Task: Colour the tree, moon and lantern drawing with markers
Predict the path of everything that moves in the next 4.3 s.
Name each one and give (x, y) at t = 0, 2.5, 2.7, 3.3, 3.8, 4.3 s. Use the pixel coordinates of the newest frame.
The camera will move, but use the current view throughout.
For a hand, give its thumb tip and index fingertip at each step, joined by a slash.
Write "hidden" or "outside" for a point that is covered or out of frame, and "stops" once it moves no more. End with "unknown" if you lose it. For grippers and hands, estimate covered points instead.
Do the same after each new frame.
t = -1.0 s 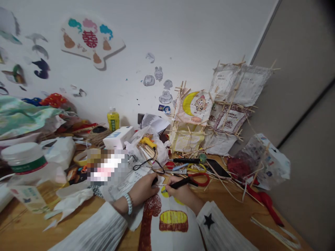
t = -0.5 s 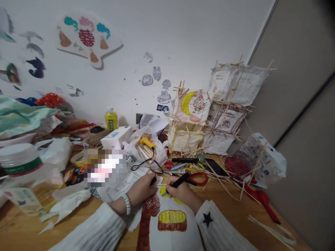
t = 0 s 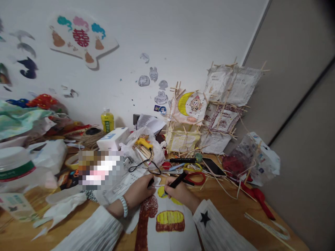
tree and moon drawing on paper: (169, 218) (167, 185) (169, 182) (168, 179) (163, 172) (164, 170)
black marker: (177, 181) hidden (194, 171) (195, 170) (190, 171) (192, 171)
black marker cap: (151, 183) (137, 166) (144, 172) (141, 170) (137, 167) (138, 168)
left hand: (151, 189)/(152, 185) (150, 166)/(143, 167) (153, 175)/(148, 173) (152, 170)/(146, 172) (148, 165)/(143, 169) (149, 166)/(143, 169)

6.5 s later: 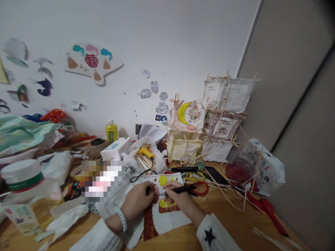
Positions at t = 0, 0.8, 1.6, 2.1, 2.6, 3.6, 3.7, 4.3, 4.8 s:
left hand: (151, 191)/(151, 193) (155, 198)/(153, 196) stops
right hand: (165, 189)/(164, 191) (167, 197)/(167, 200) (169, 193)/(169, 197) (170, 195)/(170, 199) (170, 197)/(170, 200) (172, 192)/(173, 195) (173, 193)/(173, 196) (175, 191)/(175, 193) (175, 194)/(175, 196)

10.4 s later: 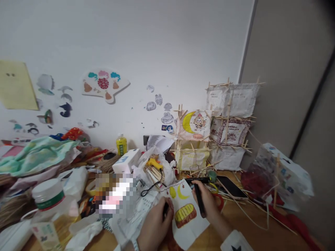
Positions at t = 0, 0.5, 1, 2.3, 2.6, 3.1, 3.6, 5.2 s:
tree and moon drawing on paper: (183, 215) (179, 218) (174, 226) (176, 228) (176, 228) (175, 228) (173, 234) (174, 236)
black marker: hidden (199, 202) (201, 205) (200, 219) (199, 217) (200, 220) (202, 215) (202, 222)

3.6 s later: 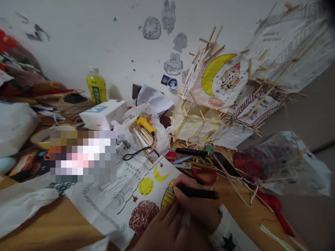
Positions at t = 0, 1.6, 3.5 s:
tree and moon drawing on paper: (158, 204) (157, 205) (163, 210)
black marker: (197, 192) (194, 199) (198, 178)
left hand: (186, 233)/(186, 221) (185, 233)/(181, 229) unknown
right hand: (176, 188)/(175, 192) (175, 190)/(174, 195) (180, 177)/(179, 180)

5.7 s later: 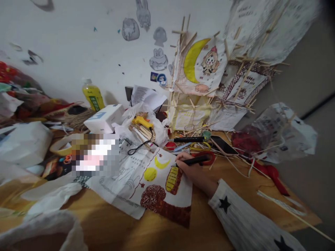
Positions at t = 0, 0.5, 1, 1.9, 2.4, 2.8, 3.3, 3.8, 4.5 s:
tree and moon drawing on paper: (165, 188) (165, 188) (176, 177) (168, 194) stops
black marker: (194, 160) (189, 159) (188, 163) (169, 160) (164, 166) (169, 168) (169, 168) (171, 166) (181, 156)
black marker cap: hidden hidden hidden (151, 167) (154, 169) (158, 172) (158, 172) (161, 169) (153, 163)
right hand: (178, 161)/(177, 163) (175, 160)/(174, 160) (176, 158)/(174, 154) (178, 157)/(181, 159) (175, 157)/(173, 162) (175, 159)/(176, 166) (175, 161)/(174, 166) (182, 161)/(179, 165) (195, 155)/(189, 158)

